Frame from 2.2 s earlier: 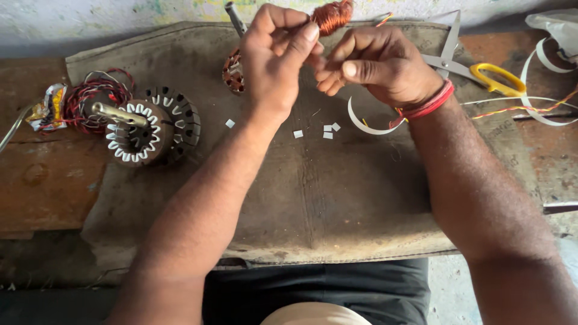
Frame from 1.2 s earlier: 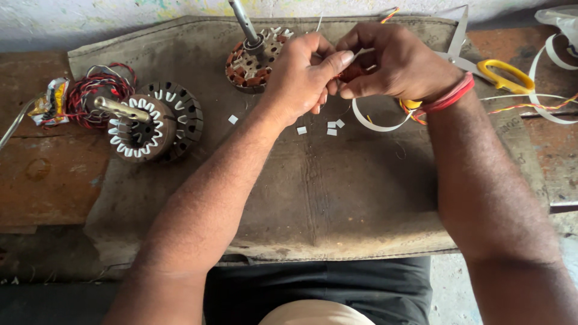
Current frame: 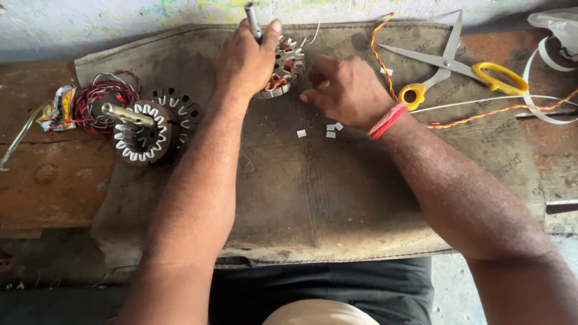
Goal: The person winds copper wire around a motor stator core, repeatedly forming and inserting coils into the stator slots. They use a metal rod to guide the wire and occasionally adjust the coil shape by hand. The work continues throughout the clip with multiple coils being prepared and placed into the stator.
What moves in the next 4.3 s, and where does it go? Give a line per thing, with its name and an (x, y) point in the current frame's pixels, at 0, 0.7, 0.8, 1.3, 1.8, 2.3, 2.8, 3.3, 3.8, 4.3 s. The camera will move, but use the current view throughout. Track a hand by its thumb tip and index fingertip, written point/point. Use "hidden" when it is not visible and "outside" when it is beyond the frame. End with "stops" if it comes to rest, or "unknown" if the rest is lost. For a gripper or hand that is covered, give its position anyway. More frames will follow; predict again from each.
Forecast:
copper wire spool: (351, 66) (351, 79) stops
right hand: (305, 96)/(315, 81) (335, 72)/(331, 71) (345, 55)/(341, 57) (352, 54)/(350, 56) (371, 51)/(373, 55) (317, 81)/(321, 66) (311, 90)/(299, 85) (343, 85)/(337, 83) (395, 35)/(388, 22) (308, 80)/(307, 59)

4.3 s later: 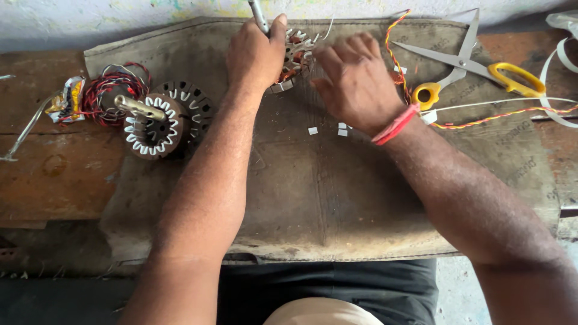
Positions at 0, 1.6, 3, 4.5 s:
right hand: (319, 76)/(320, 54) (428, 28)/outside (353, 45)/(347, 57) unknown

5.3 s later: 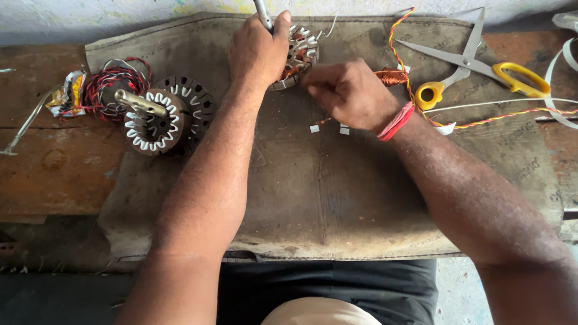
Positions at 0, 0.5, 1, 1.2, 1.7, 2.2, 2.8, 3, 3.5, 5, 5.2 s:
right hand: (318, 90)/(310, 84) (356, 83)/(346, 83) (344, 82)/(329, 90) (341, 74)/(328, 80) (418, 9)/(406, 16) (377, 65)/(377, 37) (329, 54)/(334, 52) (325, 63)/(328, 66) (363, 26)/(360, 41) (425, 9)/(417, 8) unknown

